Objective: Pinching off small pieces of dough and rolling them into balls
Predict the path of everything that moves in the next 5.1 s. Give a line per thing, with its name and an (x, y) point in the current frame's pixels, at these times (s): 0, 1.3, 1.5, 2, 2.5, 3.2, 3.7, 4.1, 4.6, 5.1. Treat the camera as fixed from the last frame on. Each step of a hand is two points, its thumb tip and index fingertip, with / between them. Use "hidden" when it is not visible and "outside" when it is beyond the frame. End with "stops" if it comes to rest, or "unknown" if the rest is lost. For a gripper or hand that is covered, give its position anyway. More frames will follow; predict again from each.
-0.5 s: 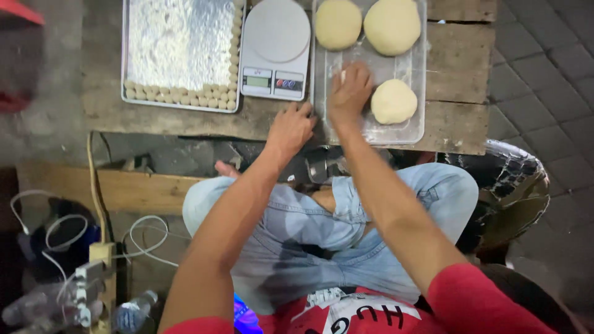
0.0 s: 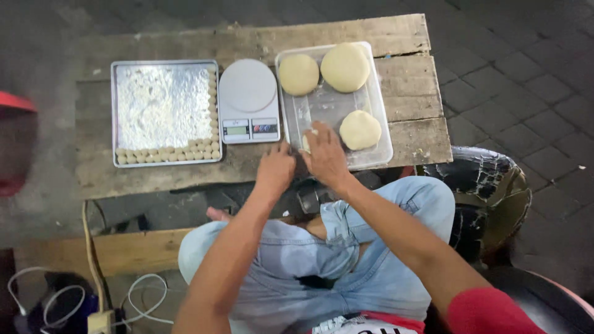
small lump of pale dough: (310, 141) (314, 146) (310, 146) (316, 132) (306, 137) (308, 126) (308, 120) (313, 123) (314, 133) (309, 123)
right hand: (302, 151)/(306, 132) (310, 155)/(310, 131) (307, 157)/(308, 138) (309, 135)/(318, 121) (307, 139)/(302, 123) (295, 131)/(311, 110) (296, 133)/(291, 120) (308, 126)/(318, 109) (306, 149)/(302, 133) (305, 124)/(315, 106)

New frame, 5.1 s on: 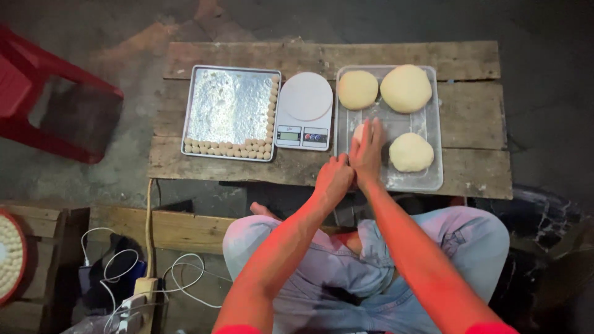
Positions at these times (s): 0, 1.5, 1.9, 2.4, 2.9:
left hand: (345, 172)/(342, 173) (282, 202)/(276, 199) (279, 223)/(260, 234) (312, 173)/(315, 160) (358, 138)/(359, 114)
right hand: (358, 134)/(370, 118) (398, 172)/(398, 167) (395, 193)/(392, 186) (378, 121)/(386, 127) (367, 139)/(369, 128)

